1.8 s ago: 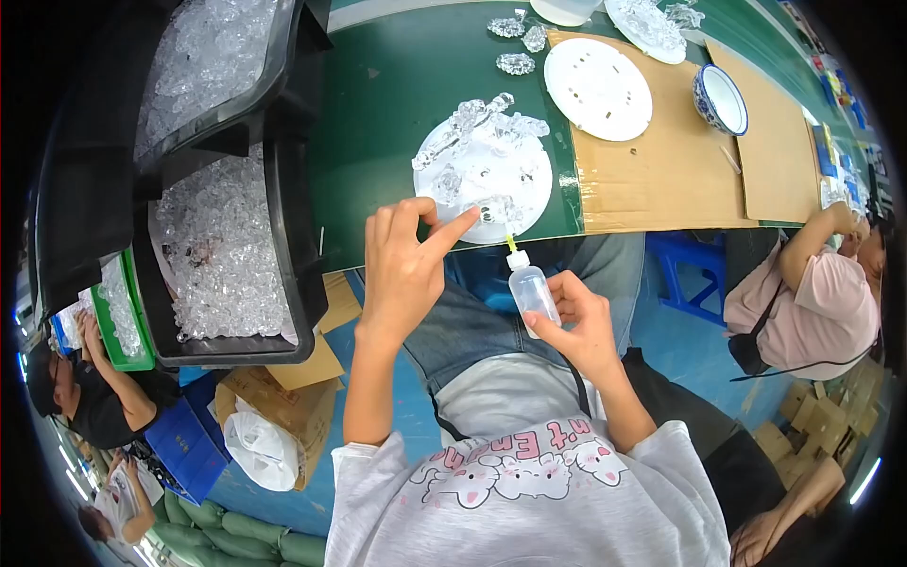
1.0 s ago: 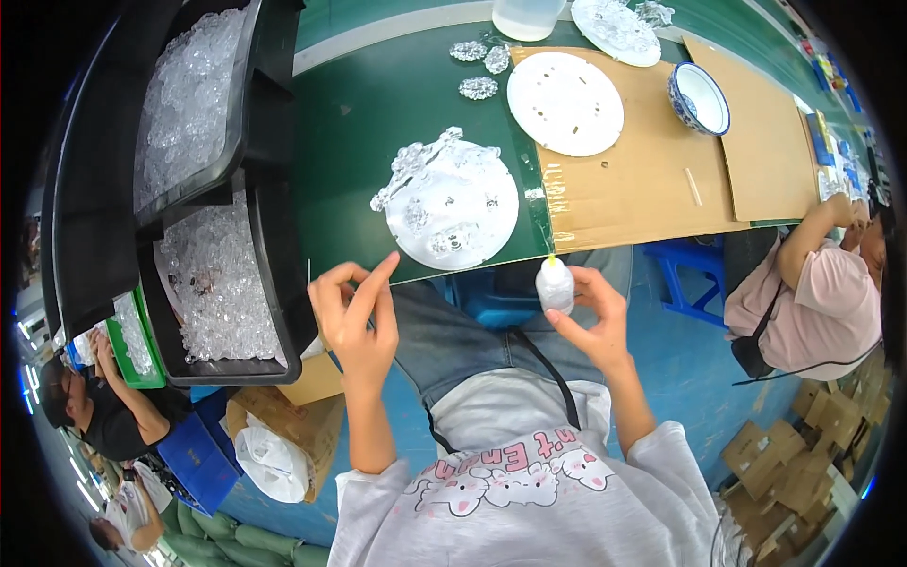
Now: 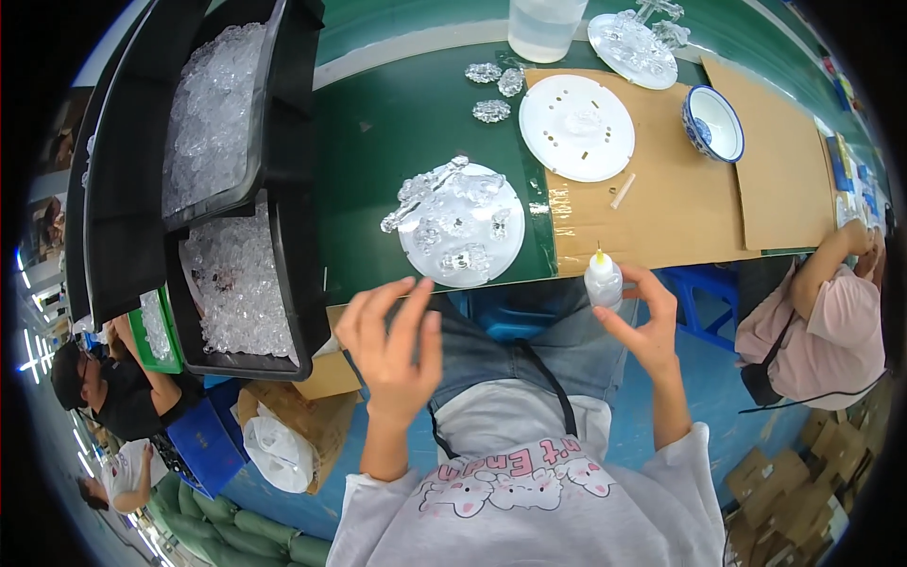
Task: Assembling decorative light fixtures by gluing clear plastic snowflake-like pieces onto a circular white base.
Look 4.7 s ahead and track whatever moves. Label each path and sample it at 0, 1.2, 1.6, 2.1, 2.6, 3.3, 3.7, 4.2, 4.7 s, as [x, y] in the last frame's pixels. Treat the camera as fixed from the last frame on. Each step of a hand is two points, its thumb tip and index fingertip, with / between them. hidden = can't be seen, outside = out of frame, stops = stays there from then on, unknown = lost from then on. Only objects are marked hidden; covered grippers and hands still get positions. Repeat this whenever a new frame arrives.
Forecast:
small glue bottle with yellow needle tip: [602, 281] [601, 222] [590, 217] [582, 212] [570, 205] [579, 208] [571, 208] [594, 208] [614, 185]
left hand: [424, 311]/[424, 285] [472, 257]/[494, 218] [484, 258]/[497, 218] [482, 253]/[501, 218] [485, 254]/[503, 218] [485, 253]/[503, 217] [485, 254]/[498, 216] [372, 273]/[348, 247] [425, 208]/[436, 160]
right hand: [598, 311]/[611, 269] [627, 239]/[614, 198] [620, 233]/[601, 190] [613, 224]/[592, 187] [602, 211]/[575, 180] [608, 224]/[587, 185] [600, 220]/[577, 184] [605, 235]/[602, 188] [611, 221]/[617, 165]

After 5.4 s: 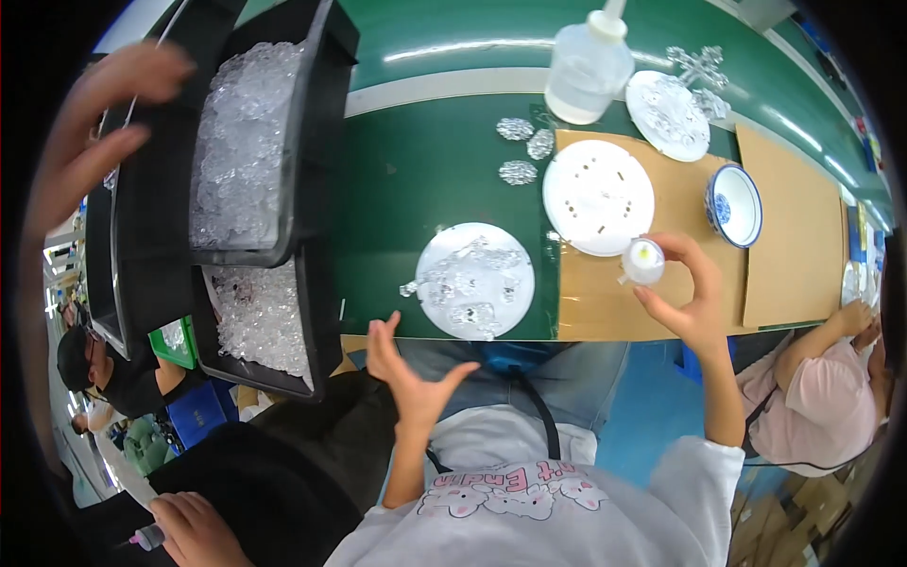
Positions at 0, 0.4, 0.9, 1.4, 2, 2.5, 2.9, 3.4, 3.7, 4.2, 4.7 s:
small glue bottle with yellow needle tip: [643, 261] [647, 273] [657, 285] [636, 285] [603, 266] [579, 257] [578, 261] [571, 246] [558, 240] [536, 240] [532, 234]
round white base with clear crystal ornament: [473, 281] [473, 277] [475, 278] [460, 283] [451, 275] stops
left hand: [471, 361]/[379, 321] [519, 333]/[400, 318] [507, 321]/[404, 298] [467, 337]/[391, 276] [406, 365]/[381, 338] [472, 324]/[477, 311] [464, 321]/[474, 313] stops
right hand: [642, 294]/[647, 245] [639, 300]/[654, 255] [645, 312]/[662, 268] [631, 314]/[643, 265] [616, 288]/[614, 243] [599, 277]/[591, 236] [600, 277]/[588, 238] [602, 257]/[580, 226] [591, 247]/[568, 222] [572, 240]/[547, 224] [563, 236]/[540, 220]

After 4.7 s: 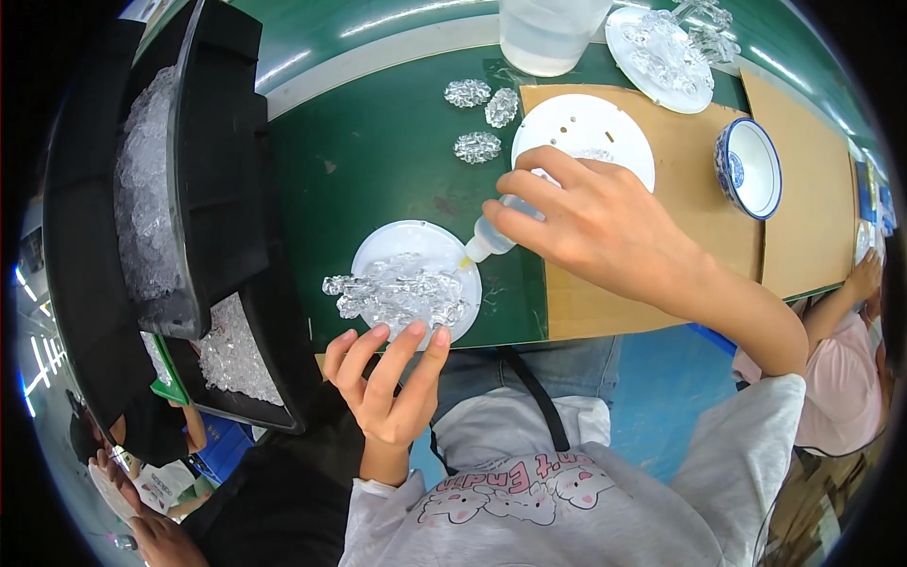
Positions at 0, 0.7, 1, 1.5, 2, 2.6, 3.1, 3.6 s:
small glue bottle with yellow needle tip: [503, 227] [537, 258] [534, 266] [537, 290] [548, 300] [531, 307] [539, 310] [592, 300]
left hand: [436, 340]/[441, 336] [430, 336]/[439, 323] [428, 333]/[439, 317] [425, 322]/[434, 309] [442, 319]/[454, 311] [443, 318]/[446, 316] [440, 317]/[442, 314] [435, 318]/[438, 307]
right hand: [542, 224]/[511, 209] [581, 263]/[547, 236] [574, 277]/[545, 249] [569, 305]/[550, 275] [570, 316]/[563, 285] [553, 321]/[542, 293] [557, 329]/[553, 295] [600, 328]/[609, 285]

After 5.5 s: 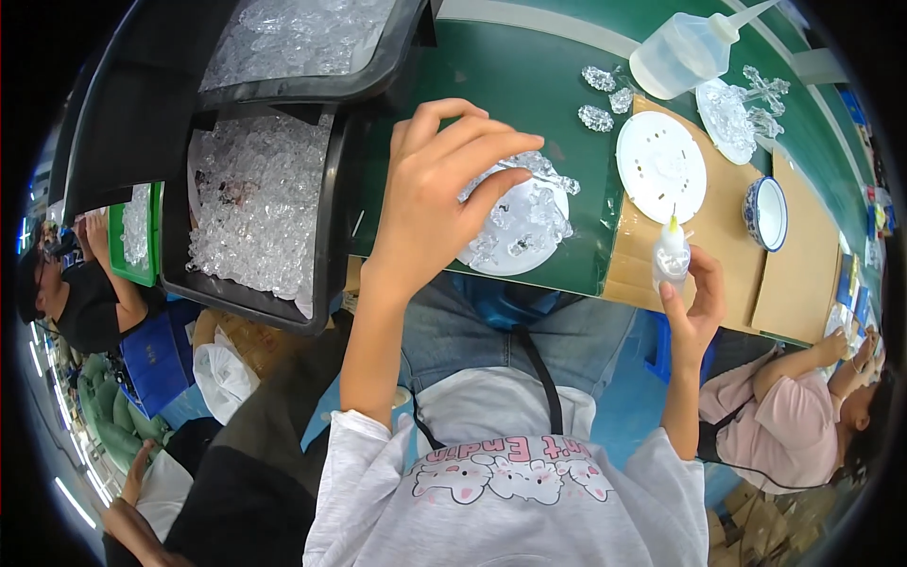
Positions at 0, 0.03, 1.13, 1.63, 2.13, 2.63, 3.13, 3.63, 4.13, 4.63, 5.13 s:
small glue bottle with yellow needle tip: [670, 257] [671, 257] [677, 253] [673, 255] [672, 256] [681, 260] [671, 276] [665, 287] [651, 294] [628, 306] [543, 322]
round white base with clear crystal ornament: [510, 213] [511, 212] [508, 206] [510, 204] [509, 206] [509, 206] [510, 208] [511, 208] [538, 206] [544, 201] [544, 201]
left hand: [511, 176]/[528, 139] [512, 176]/[530, 141] [534, 246]/[556, 226] [532, 240]/[546, 227] [525, 244]/[542, 226] [476, 248]/[469, 212] [475, 280]/[420, 201] [509, 279]/[435, 197] [544, 310]/[474, 250] [483, 277]/[481, 250] [511, 243]/[507, 208]
right hand: [662, 285]/[683, 250] [662, 285]/[683, 249] [665, 281]/[690, 245] [662, 283]/[686, 249] [663, 285]/[686, 248] [666, 287]/[690, 252] [659, 300]/[684, 267] [653, 310]/[677, 278] [639, 317]/[664, 282] [617, 331]/[644, 297] [536, 349]/[561, 317]

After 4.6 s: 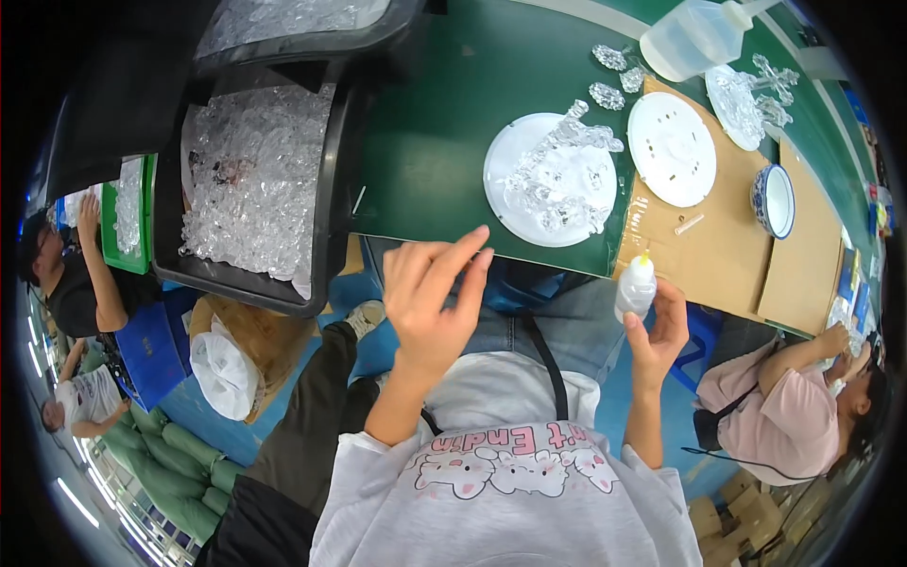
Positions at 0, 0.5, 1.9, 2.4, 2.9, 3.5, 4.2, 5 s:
small glue bottle with yellow needle tip: [635, 288] [547, 305] [528, 295] [528, 293] [520, 300] [534, 317] [525, 326] [483, 294]
left hand: [486, 257]/[484, 227] [516, 220]/[511, 183] [514, 215]/[515, 192] [512, 212]/[516, 189] [510, 212]/[514, 189] [527, 214]/[528, 189] [439, 258]/[434, 238] [426, 265]/[422, 247]
right hand: [624, 313]/[651, 279] [540, 332]/[566, 299] [521, 317]/[544, 297] [520, 315]/[544, 296] [513, 323]/[536, 301] [524, 342]/[550, 305] [503, 352]/[528, 310] [474, 315]/[486, 284]

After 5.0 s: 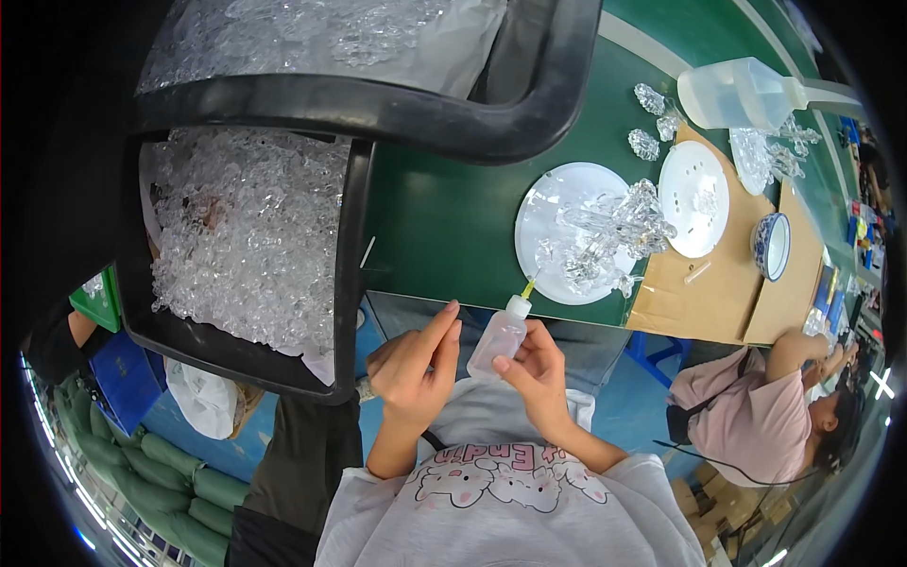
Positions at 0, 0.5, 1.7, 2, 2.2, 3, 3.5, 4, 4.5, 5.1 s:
small glue bottle with yellow needle tip: [500, 339] [498, 339] [497, 337] [496, 337] [505, 351] [708, 279] [707, 275] [717, 279] stops
round white base with clear crystal ornament: [581, 232] [581, 232] [581, 232] [581, 232] [581, 232] [581, 232] [581, 232] [607, 248] [568, 228] [572, 224]
left hand: [448, 319]/[447, 304] [453, 319]/[452, 302] [454, 321]/[453, 305] [453, 322]/[451, 306] [450, 322]/[448, 306] [531, 273]/[530, 242] [526, 270]/[526, 245] [571, 232]/[575, 196] [544, 172]/[561, 149] [575, 192]/[590, 121]
right hand: [493, 362]/[502, 327] [493, 360]/[500, 326] [494, 357]/[499, 324] [492, 358]/[498, 323] [493, 375]/[509, 329] [694, 287]/[718, 276] [690, 279]/[718, 264] [705, 284]/[724, 269] [698, 284]/[721, 265] [711, 330]/[741, 312]

